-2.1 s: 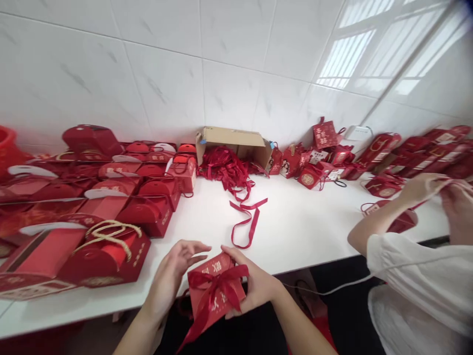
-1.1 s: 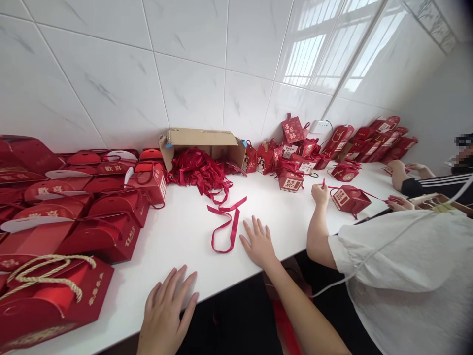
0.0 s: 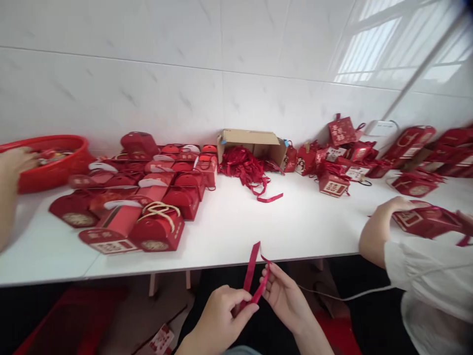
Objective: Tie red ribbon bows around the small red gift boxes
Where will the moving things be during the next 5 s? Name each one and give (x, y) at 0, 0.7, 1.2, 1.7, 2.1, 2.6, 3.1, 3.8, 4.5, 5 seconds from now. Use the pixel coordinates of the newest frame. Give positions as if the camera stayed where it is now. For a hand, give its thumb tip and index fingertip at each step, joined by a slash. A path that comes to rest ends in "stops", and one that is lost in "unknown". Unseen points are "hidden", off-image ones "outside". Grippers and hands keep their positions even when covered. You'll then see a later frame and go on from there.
red gift box with gold rope handles: (157, 229) (157, 229) (157, 229) (189, 236) (240, 235) (237, 233) (239, 229) (235, 225) stops
red satin ribbon: (255, 281) (265, 319) (283, 276) (275, 257) (256, 257) (251, 262) (262, 249) (250, 244) (274, 212) (240, 227)
right hand: (270, 266)/(267, 268) (293, 270)/(295, 268) (288, 262)/(288, 260) (276, 245)/(270, 249) (262, 229)/(260, 232) (275, 252)/(273, 253) (255, 216)/(259, 228) (239, 210)/(232, 194) (284, 196)/(281, 204) (233, 221)/(235, 227)

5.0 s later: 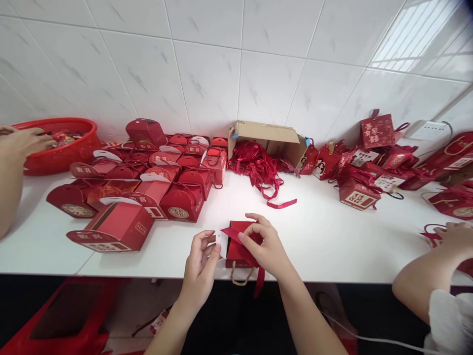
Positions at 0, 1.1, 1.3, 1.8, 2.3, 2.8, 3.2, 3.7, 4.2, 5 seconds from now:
red satin ribbon: (248, 243) (221, 235) (229, 234) (249, 238) (248, 240) (248, 236) (247, 235) (248, 232) (249, 236) (247, 242)
left hand: (218, 243)/(214, 236) (173, 249)/(171, 256) (184, 239)/(182, 237) (228, 236)/(218, 248) (205, 242)/(202, 240) (222, 249)/(222, 235) (212, 236)/(215, 230) (189, 219)/(192, 219) (209, 186)/(209, 187) (230, 178)/(227, 177)
right hand: (240, 235)/(242, 243) (267, 240)/(263, 231) (265, 251)/(262, 239) (281, 241)/(284, 259) (291, 242)/(290, 242) (273, 260)/(266, 263) (279, 241)/(269, 236) (302, 223)/(302, 223) (311, 198)/(303, 200) (294, 185)/(291, 196)

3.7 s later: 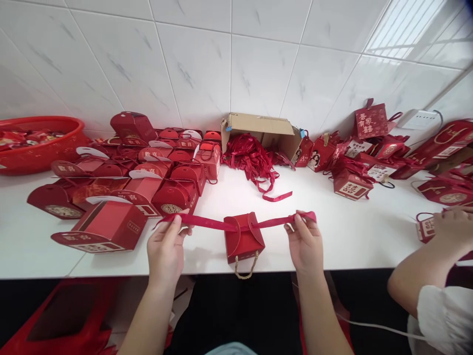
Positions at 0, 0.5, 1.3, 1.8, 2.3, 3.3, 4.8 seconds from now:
red satin ribbon: (242, 227) (242, 231) (240, 238) (243, 238) (244, 237) (245, 217) (241, 235)
left hand: (181, 217)/(184, 216) (198, 181)/(198, 182) (219, 172)/(217, 171) (228, 176)/(227, 175) (228, 175)/(226, 175) (243, 204)/(247, 182) unknown
right hand: (297, 216)/(297, 215) (305, 190)/(297, 192) (287, 177)/(284, 189) (284, 176)/(283, 191) (290, 173)/(289, 187) (266, 211)/(247, 214) (296, 231)/(296, 226)

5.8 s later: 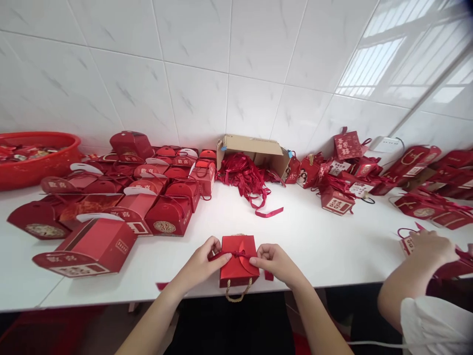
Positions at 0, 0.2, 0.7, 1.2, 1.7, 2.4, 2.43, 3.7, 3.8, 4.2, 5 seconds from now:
red gift box with gold rope handles: (238, 260) (242, 260) (245, 260) (255, 259) (252, 262) (251, 263) (251, 263) (253, 261) (256, 262) (256, 270) (245, 267)
red satin ribbon: (238, 254) (241, 253) (242, 254) (261, 252) (252, 256) (249, 251) (249, 251) (242, 248) (242, 247) (261, 234) (243, 252)
left hand: (230, 253)/(220, 255) (231, 252)/(215, 260) (224, 248)/(215, 252) (254, 253)/(256, 254) (241, 245)/(243, 237) (241, 244)/(240, 228) (242, 244)/(241, 228) (229, 246)/(217, 265) (236, 243)/(224, 260) (267, 227)/(267, 227) (237, 253)/(236, 257)
right hand: (249, 258)/(261, 263) (255, 254)/(262, 263) (260, 253)/(268, 262) (276, 255)/(268, 254) (278, 263)/(272, 252) (255, 255)/(249, 241) (254, 255)/(248, 240) (248, 248)/(243, 249) (248, 249)/(242, 250) (247, 251)/(246, 263) (249, 250)/(246, 246)

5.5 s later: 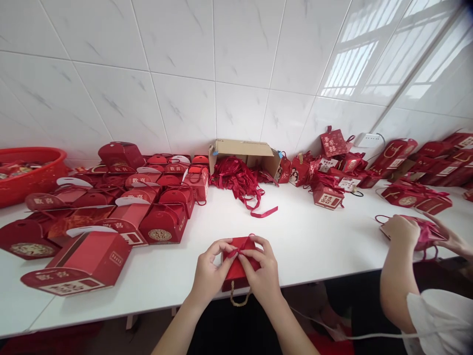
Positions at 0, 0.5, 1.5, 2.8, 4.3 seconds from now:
red satin ribbon: (238, 253) (242, 245) (239, 259) (239, 264) (242, 265)
left hand: (233, 253)/(233, 255) (235, 246)/(235, 243) (234, 255)/(235, 257) (231, 248)/(235, 250) (242, 255)/(229, 257)
right hand: (244, 255)/(237, 252) (243, 251)/(239, 254) (249, 260)/(238, 248) (246, 267)/(228, 271) (250, 255)/(245, 256)

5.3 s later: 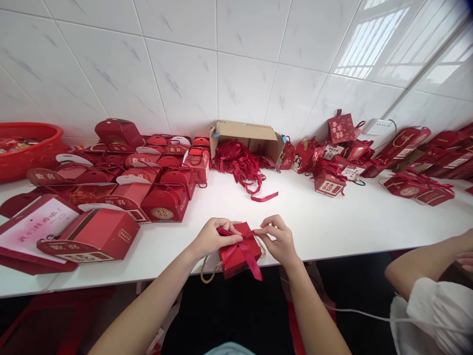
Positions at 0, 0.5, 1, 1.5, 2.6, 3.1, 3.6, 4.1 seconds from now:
red gift box with gold rope handles: (239, 249) (241, 249) (240, 249) (241, 249) (340, 196) stops
red satin ribbon: (245, 241) (246, 238) (245, 240) (241, 243) (345, 186) stops
red gift box with open rounded flaps: (93, 235) (93, 235) (93, 235) (93, 235) hidden (197, 247) (216, 232) (219, 229)
red satin ribbon: (257, 199) (257, 199) (257, 199) (257, 199) (257, 199) (256, 197) (268, 204) (263, 214)
left hand: (244, 239)/(223, 237) (244, 232)/(226, 236) (244, 238)/(225, 241) (244, 240)/(234, 235) unknown
right hand: (259, 230)/(254, 234) (260, 229)/(256, 233) (262, 227)/(257, 232) (263, 238)/(259, 231) (281, 227)/(290, 213) (270, 201)/(267, 199) (286, 231)/(283, 231) (266, 240)/(266, 250)

